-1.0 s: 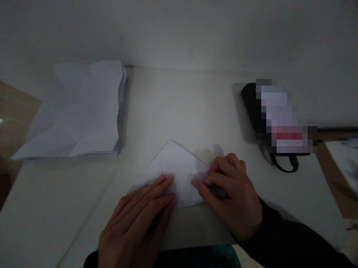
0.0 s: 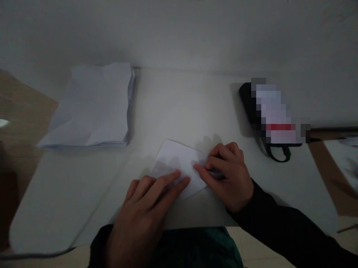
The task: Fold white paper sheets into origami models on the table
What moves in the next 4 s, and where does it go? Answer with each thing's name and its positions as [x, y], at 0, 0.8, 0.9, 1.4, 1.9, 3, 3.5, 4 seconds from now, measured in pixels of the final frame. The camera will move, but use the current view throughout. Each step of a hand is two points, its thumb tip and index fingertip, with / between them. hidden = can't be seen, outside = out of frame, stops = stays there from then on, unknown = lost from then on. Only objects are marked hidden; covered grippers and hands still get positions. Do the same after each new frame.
folded white origami paper: [177, 169] [183, 167] [183, 167] [184, 167] [185, 167] [184, 168] [184, 165] [191, 168]
left hand: [165, 198]/[190, 179] [178, 196]/[191, 186] [178, 198]/[190, 189] [177, 199]/[189, 190] [178, 201]/[190, 191] [182, 198]/[188, 192] [183, 197]/[195, 180] [184, 197]/[195, 182]
right hand: [198, 166]/[208, 175] [198, 165]/[208, 176] [198, 165]/[208, 176] [199, 165]/[209, 175] [199, 164]/[209, 175] [198, 165]/[209, 175] [199, 168]/[206, 167] [204, 199]/[196, 192]

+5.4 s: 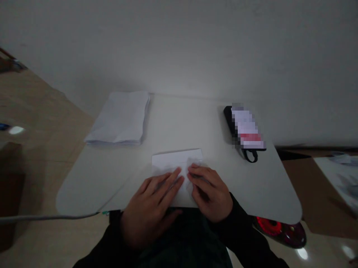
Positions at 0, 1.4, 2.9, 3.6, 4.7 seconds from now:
folded white origami paper: [178, 167] [172, 175] [174, 176] stops
left hand: [176, 204]/[184, 180] [170, 182]/[164, 181] [171, 176]/[165, 179] [170, 176]/[163, 179] [170, 175]/[163, 176]
right hand: [197, 186]/[186, 177] [187, 183]/[179, 187] [187, 191]/[177, 187] [188, 195]/[177, 191] [182, 203]/[174, 201]

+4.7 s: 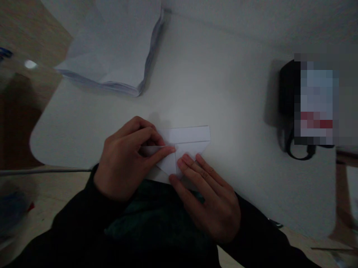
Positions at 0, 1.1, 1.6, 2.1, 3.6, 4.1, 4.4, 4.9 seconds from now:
left hand: [172, 146]/[163, 145] [161, 152]/[158, 150] [166, 149]/[158, 150] [166, 160]/[158, 155] [158, 180]/[159, 180] [180, 167]/[169, 158] [177, 165]/[168, 157] [180, 164]/[167, 151]
right hand: [182, 185]/[172, 180] [181, 187]/[170, 182] [179, 184]/[171, 181] [184, 184]/[175, 180] [187, 183]/[178, 181] [187, 184]/[176, 177] [189, 184]/[176, 176] [185, 183]/[174, 179]

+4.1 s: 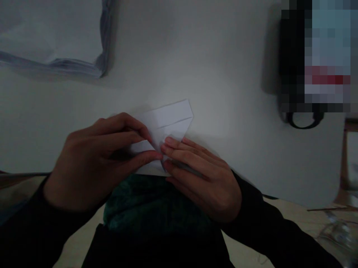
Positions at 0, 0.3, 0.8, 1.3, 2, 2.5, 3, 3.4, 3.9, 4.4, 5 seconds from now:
folded white origami paper: [157, 139] [158, 139] [157, 139] [155, 137] [152, 138] [147, 140] [146, 145] [159, 143] [161, 133] [169, 131] [165, 130]
left hand: [161, 157]/[149, 148] [159, 154]/[149, 147] [162, 153]/[147, 141] [153, 139]/[140, 134] [151, 136]/[139, 124] [159, 194]/[152, 166] [131, 187]/[123, 158] [158, 181]/[159, 152] [160, 162]/[154, 130] [148, 158]/[166, 134] [151, 141]/[163, 129]
right hand: [171, 175]/[159, 168] [174, 174]/[159, 167] [169, 174]/[157, 171] [168, 175]/[157, 171] [164, 176]/[157, 174] [167, 181]/[152, 172] [159, 186]/[144, 168] [193, 167]/[158, 156] [183, 132]/[170, 112] [190, 148]/[191, 128] [181, 129]/[179, 131]

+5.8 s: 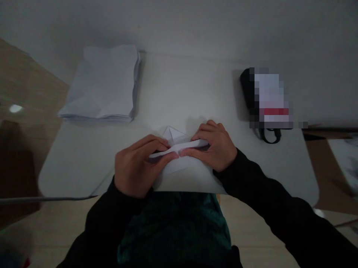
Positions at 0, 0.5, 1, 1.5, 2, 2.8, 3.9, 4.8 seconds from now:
folded white origami paper: [179, 151] [176, 151] [177, 150] [172, 151] [169, 144] [166, 167] [170, 176] [171, 167]
left hand: [174, 154]/[169, 153] [168, 151]/[162, 145] [169, 158]/[181, 157] [147, 176]/[166, 161] [194, 189]/[190, 155] [150, 191]/[153, 176] [158, 180]/[172, 170] [151, 186]/[155, 176]
right hand: [180, 152]/[191, 146] [188, 142]/[196, 131] [186, 152]/[179, 159] [199, 149]/[184, 147] [198, 148]/[191, 142] [156, 214]/[156, 193] [176, 202]/[176, 172] [197, 180]/[190, 175]

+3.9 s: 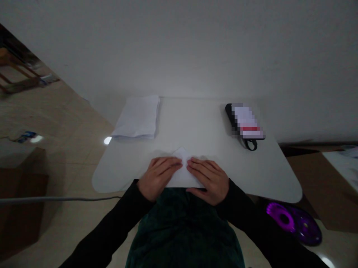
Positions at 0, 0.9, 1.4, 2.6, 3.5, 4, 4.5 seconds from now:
folded white origami paper: [182, 171] [183, 166] [183, 163] [182, 161] [181, 164] [175, 161] [187, 109]
left hand: [175, 174]/[184, 167] [169, 181]/[173, 171] [173, 172]/[173, 165] [183, 183]/[190, 172] [162, 185]/[166, 175] [167, 162]/[167, 163] [188, 106]/[179, 96]
right hand: [187, 191]/[187, 168] [201, 174]/[196, 169] [197, 165]/[203, 168] [195, 168]/[193, 165] [207, 175]/[203, 170] [188, 164]/[181, 160] [189, 104]/[187, 111]

